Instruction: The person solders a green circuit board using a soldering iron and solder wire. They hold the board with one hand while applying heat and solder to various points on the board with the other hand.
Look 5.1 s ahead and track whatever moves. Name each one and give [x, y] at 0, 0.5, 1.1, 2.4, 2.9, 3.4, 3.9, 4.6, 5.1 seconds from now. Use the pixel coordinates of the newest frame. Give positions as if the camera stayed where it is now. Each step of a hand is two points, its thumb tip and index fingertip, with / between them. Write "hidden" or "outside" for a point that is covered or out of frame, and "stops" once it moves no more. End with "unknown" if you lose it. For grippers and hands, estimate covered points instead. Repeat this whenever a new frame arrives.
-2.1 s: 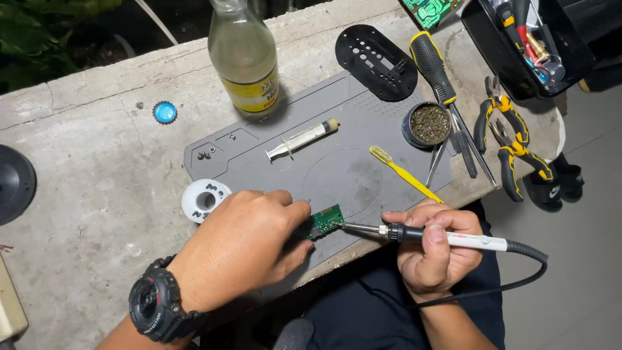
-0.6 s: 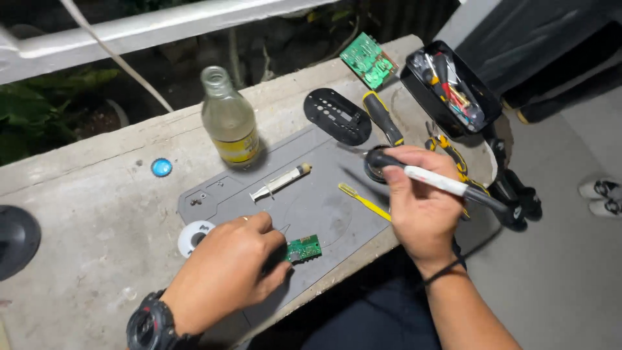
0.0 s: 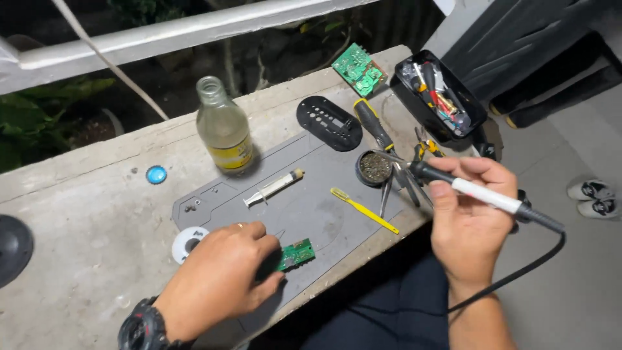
soldering iron: [465, 187] [453, 179] [438, 225] [380, 237] stops
left hand: [281, 273]/[261, 264] [274, 257]/[293, 246] [266, 251]/[282, 253] [274, 252]/[296, 240] stops
right hand: [438, 180]/[468, 167] [434, 174]/[456, 160] [433, 218]/[438, 206] [374, 226]/[381, 213] [381, 223]/[386, 210] [380, 227]/[387, 215] stops

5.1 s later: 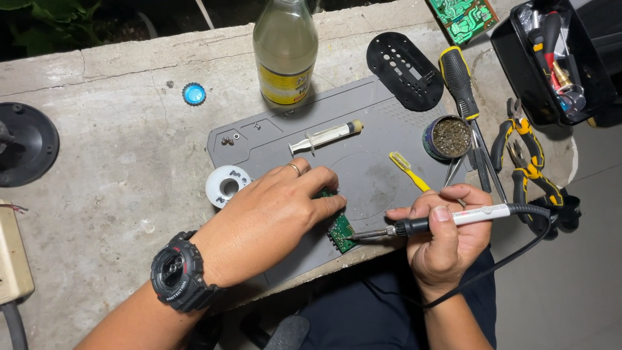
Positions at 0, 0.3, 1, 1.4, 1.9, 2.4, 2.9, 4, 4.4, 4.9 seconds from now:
soldering iron: [440, 220] [440, 219] [452, 219] [453, 221] [452, 222] [454, 221] [453, 221] [446, 224] stops
narrow green circuit board: [334, 223] [335, 223] [337, 221] [336, 220] [337, 214] [346, 216] [340, 213] stops
left hand: [317, 210]/[338, 202] [316, 210]/[338, 202] [313, 209]/[336, 202] [309, 202]/[337, 181] [303, 193]/[326, 166] [333, 217]/[328, 214] [326, 238]/[315, 245] [334, 243]/[325, 244] stops
right hand: [440, 209]/[450, 194] [439, 208]/[448, 194] [453, 209]/[458, 194] [453, 209]/[460, 195] [453, 211]/[458, 196] [455, 210]/[461, 197] [454, 210]/[461, 196] [444, 214]/[454, 198] [442, 213]/[451, 198] [440, 212]/[450, 198]

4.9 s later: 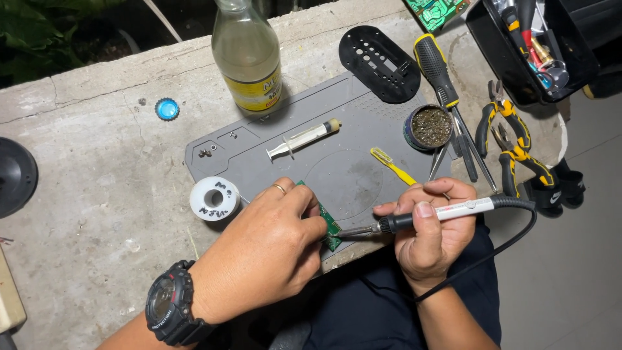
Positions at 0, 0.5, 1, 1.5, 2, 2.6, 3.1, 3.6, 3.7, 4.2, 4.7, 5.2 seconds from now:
left hand: [315, 242]/[309, 245] [313, 245]/[306, 248] [315, 244]/[308, 246] [315, 243]/[308, 244] [309, 245]/[304, 246] [300, 245]/[291, 253] stops

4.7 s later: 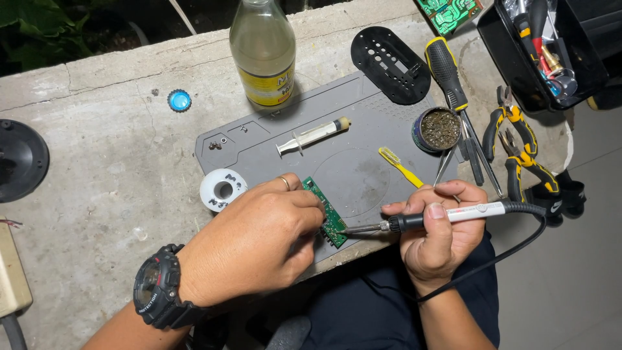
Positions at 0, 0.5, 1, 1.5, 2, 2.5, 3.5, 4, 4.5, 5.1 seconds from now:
left hand: [308, 239]/[299, 247] [308, 240]/[297, 246] [314, 241]/[304, 246] [302, 242]/[291, 248] [299, 241]/[288, 250] [297, 242]/[286, 251] [303, 240]/[305, 246] [302, 241]/[301, 247] stops

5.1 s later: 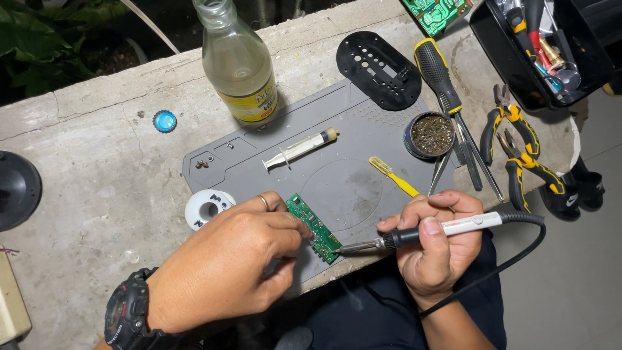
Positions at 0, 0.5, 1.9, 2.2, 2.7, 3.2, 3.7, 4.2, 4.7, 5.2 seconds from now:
soldering iron: [432, 229] [426, 232] [424, 231] [424, 230] [423, 231] [429, 231] [431, 228] [449, 215] [573, 181] [556, 162]
left hand: [288, 260]/[287, 267] [290, 261]/[290, 266] [293, 260]/[287, 266] [291, 261]/[289, 266] [295, 259]/[293, 263] [294, 261]/[293, 263] [292, 261]/[277, 269] [281, 192]/[273, 194] [273, 189]/[265, 194] [276, 190]/[272, 193]
right hand: [429, 222]/[437, 204] [421, 223]/[430, 206] [419, 222]/[427, 206] [419, 222]/[428, 206] [418, 222]/[426, 205] [426, 221]/[433, 206] [427, 219]/[434, 202] [450, 205]/[453, 194] [569, 172]/[606, 160] [538, 152]/[578, 137]

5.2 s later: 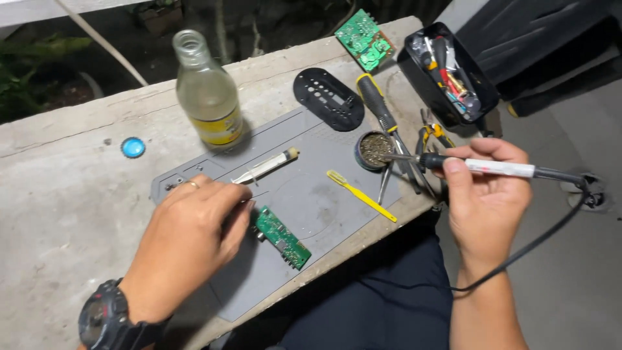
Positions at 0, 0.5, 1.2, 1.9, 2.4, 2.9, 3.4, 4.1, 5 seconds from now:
soldering iron: [466, 164] [449, 159] [455, 175] [378, 201] [356, 195] [352, 200] [349, 200] [358, 200] [356, 201]
thin solder wire: [259, 195] [263, 198] [260, 198] [255, 210] [247, 214] [253, 217] [254, 217] [251, 210] [259, 219]
left hand: [246, 205]/[242, 208] [250, 208]/[246, 206] [247, 207]/[245, 211] [244, 216]/[248, 215] [227, 212]/[222, 224] [237, 211]/[235, 221] [237, 210]/[235, 222] [232, 205]/[229, 216] [251, 214]/[244, 217]
right hand: [453, 158]/[478, 145] [432, 157]/[454, 139] [451, 167]/[464, 162] [376, 193]/[377, 189] [353, 190]/[359, 181] [348, 195]/[355, 184] [346, 194]/[353, 184] [356, 194]/[362, 186] [352, 193]/[358, 183]

